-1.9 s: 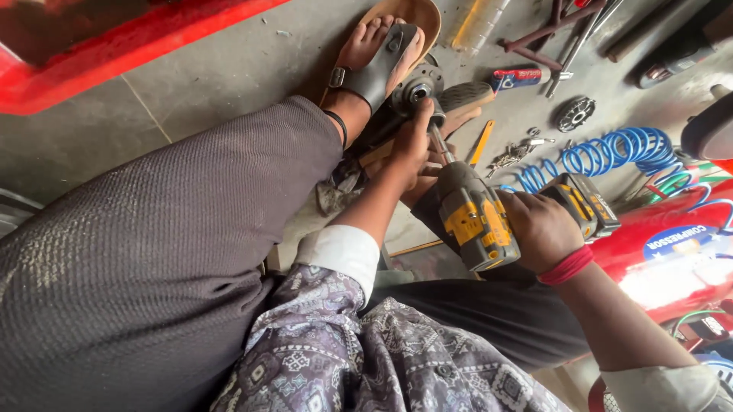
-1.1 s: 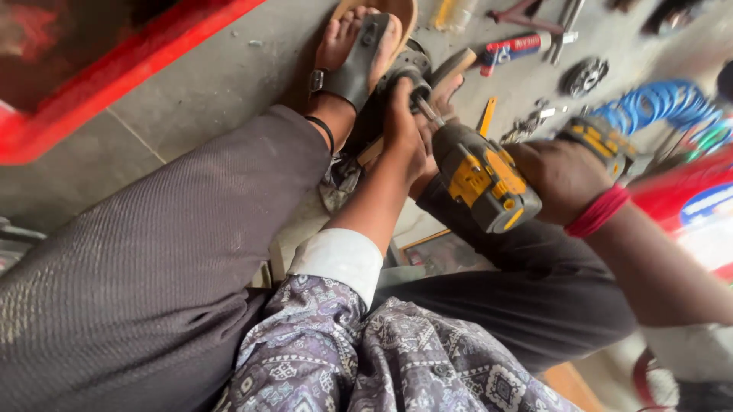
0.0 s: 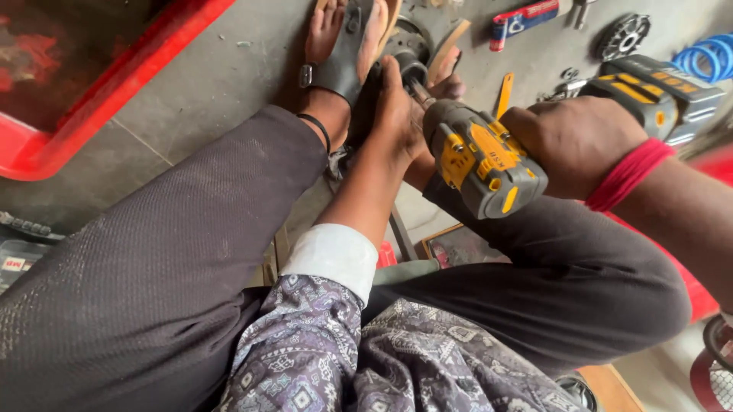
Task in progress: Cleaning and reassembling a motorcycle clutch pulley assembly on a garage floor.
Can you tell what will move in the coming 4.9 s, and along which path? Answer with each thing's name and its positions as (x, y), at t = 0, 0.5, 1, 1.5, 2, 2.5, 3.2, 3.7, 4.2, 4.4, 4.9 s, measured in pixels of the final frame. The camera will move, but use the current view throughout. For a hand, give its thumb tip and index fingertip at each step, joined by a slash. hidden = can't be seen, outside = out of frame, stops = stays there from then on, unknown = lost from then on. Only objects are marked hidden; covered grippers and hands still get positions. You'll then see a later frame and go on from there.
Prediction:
yellow and grey cordless impact wrench: (504, 149) (502, 154) (501, 157) (500, 153) (505, 155) (515, 151) (579, 270) (612, 333) (618, 260) (596, 212) (537, 191)
large black socket: (410, 76) (413, 77) (412, 78) (412, 76) (417, 71) (425, 66) hidden hidden outside outside outside
metal clutch pulley assembly: (403, 48) (406, 49) (405, 51) (406, 46) (412, 41) (418, 34) hidden hidden hidden hidden outside
left hand: (383, 55)/(454, 52) (384, 54)/(448, 71) (384, 55)/(450, 76) (384, 51)/(451, 75) (390, 50)/(456, 73) (399, 34)/(463, 60) outside/(704, 215) unknown
right hand: (513, 160)/(509, 133) (529, 163)/(510, 126) (537, 158)/(513, 124) (535, 154)/(518, 123) (532, 151)/(518, 118) (551, 152)/(538, 117) unknown

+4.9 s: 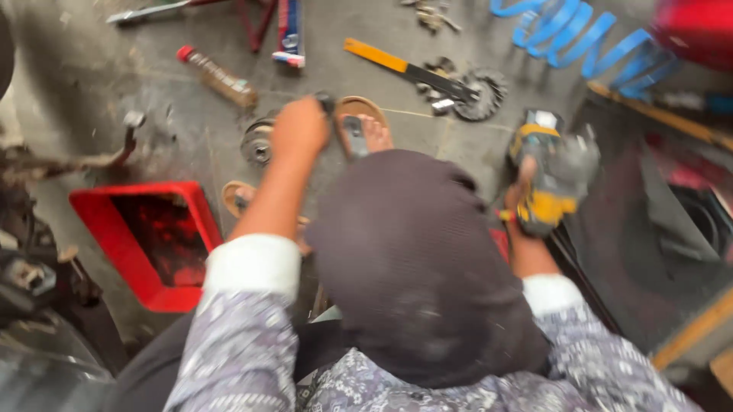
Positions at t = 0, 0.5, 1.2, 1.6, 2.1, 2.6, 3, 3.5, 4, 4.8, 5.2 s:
yellow and grey cordless impact wrench: (552, 174) (549, 168) (546, 162) (566, 157) (446, 250) stops
large black socket: (323, 105) (329, 96) (337, 82) stops
metal clutch pulley assembly: (261, 142) (261, 142) (261, 142) (261, 142) (263, 140) (200, 121) (207, 76) (215, 83) (229, 88) (247, 94) (335, 45)
left hand: (326, 117)/(312, 115) (328, 96)/(325, 89) (303, 151)/(291, 139) (290, 159)/(231, 139) (289, 150)/(229, 134) (238, 143)/(178, 108) (224, 131)/(126, 100) (244, 143)/(125, 111) (279, 139)/(225, 125) (283, 145)/(239, 121) (304, 119)/(256, 108)
right hand: (545, 194)/(555, 187) (456, 187)/(465, 172) (533, 167)/(553, 163) (526, 151)/(534, 146) (420, 156)/(421, 147) (231, 113)/(223, 87) (228, 40)/outside (263, 29)/outside (268, 28)/(267, 34) (305, 30)/(301, 45) outside

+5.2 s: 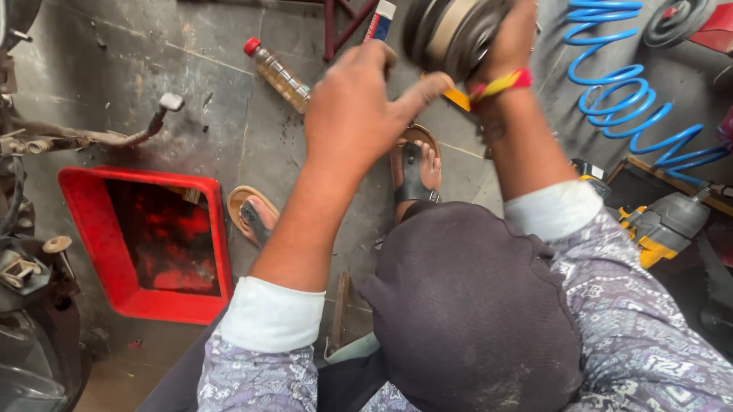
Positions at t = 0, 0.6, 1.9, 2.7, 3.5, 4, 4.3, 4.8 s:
metal clutch pulley assembly: (452, 32) hidden hidden hidden outside outside outside hidden
grey and navy rag: hidden (384, 274) (343, 250) (317, 104) (335, 38) (337, 144) (324, 128) (319, 133)
left hand: (445, 96)/(384, 79) (386, 288)/(357, 271) (329, 247)/(323, 244) (251, 71)/(263, 56) (320, 40)/(315, 22) (319, 104)/(322, 112) (347, 138)/(305, 120) (369, 99)/(346, 85)
right hand: outside (403, 96)/(388, 100) (434, 162)/(426, 145) (322, 88)/(298, 62) (341, 77)/(319, 56) (381, 87)/(390, 63) (397, 26)/(404, 20) (498, 17)/(499, 14)

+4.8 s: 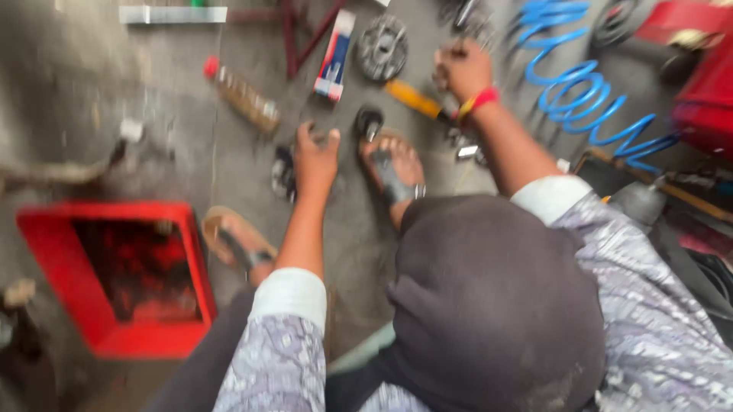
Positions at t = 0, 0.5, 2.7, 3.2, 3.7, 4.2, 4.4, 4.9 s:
blue, red and white grease box: (334, 55) (350, 61) hidden hidden hidden hidden hidden hidden
left hand: (337, 138)/(312, 125) (337, 97)/(313, 89) (249, 339)/(212, 303) (261, 389)/(218, 329) outside/(226, 393) (285, 393)/(257, 356) (303, 387)/(284, 350) (300, 383)/(276, 335)
right hand: (446, 56)/(446, 52) (471, 102)/(482, 90) unknown

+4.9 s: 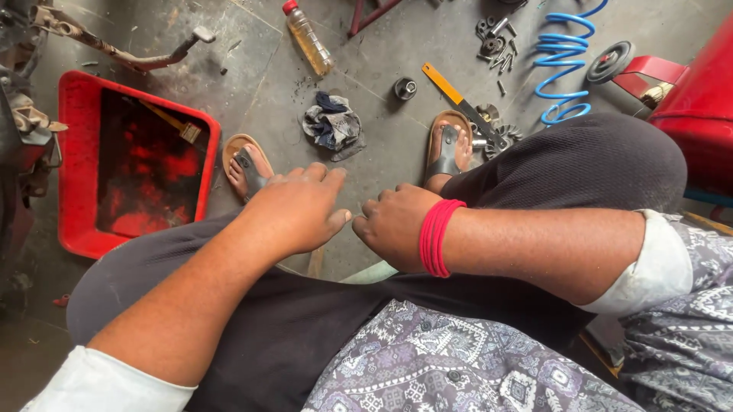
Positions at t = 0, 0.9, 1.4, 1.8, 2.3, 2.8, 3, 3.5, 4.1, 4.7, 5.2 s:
left hand: (345, 218)/(336, 174) (349, 218)/(338, 170) (348, 219)/(337, 172) (348, 218)/(337, 172) (348, 219)/(336, 172) (348, 221)/(335, 174) (348, 223)/(335, 175) (348, 224)/(336, 176) (348, 224)/(336, 175) (347, 228)/(336, 180) (355, 252)/(352, 196)
right hand: (386, 243)/(375, 224) (382, 252)/(377, 222) (381, 254)/(375, 220) (383, 254)/(375, 218) (384, 253)/(375, 218) (384, 253)/(375, 217) (384, 253)/(373, 217) (386, 253)/(375, 217) (386, 250)/(375, 216) (387, 248)/(372, 213) (375, 183)/(380, 164)

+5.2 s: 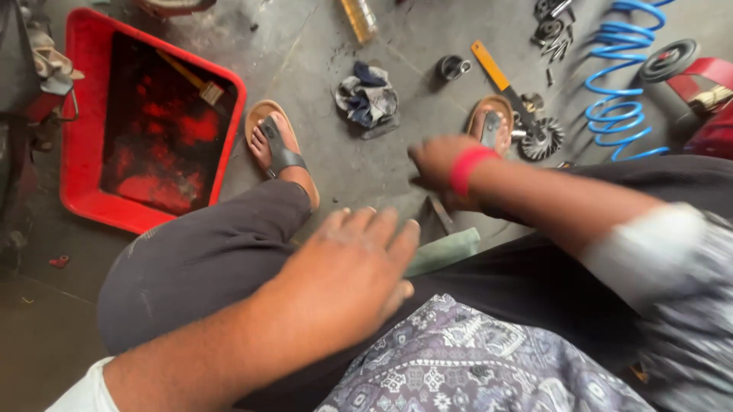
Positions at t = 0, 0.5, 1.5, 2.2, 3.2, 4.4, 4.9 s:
grey and navy rag: (366, 98) (366, 98) (354, 93) (284, 183) (407, 216) (435, 225) (444, 220)
plastic bottle with red cap: (359, 18) outside outside stops
left hand: (406, 297)/(407, 231) (398, 283)/(400, 212) (371, 254)/(360, 195) (348, 216)/(340, 209) (398, 190)/(401, 187) (432, 172)/(444, 166) (424, 159)/(453, 159)
right hand: (411, 185)/(419, 162) (355, 24)/outside (351, 127)/(355, 90) (310, 196)/(304, 184) (413, 271)/(410, 255) (452, 250)/(465, 220) (446, 276)/(452, 207)

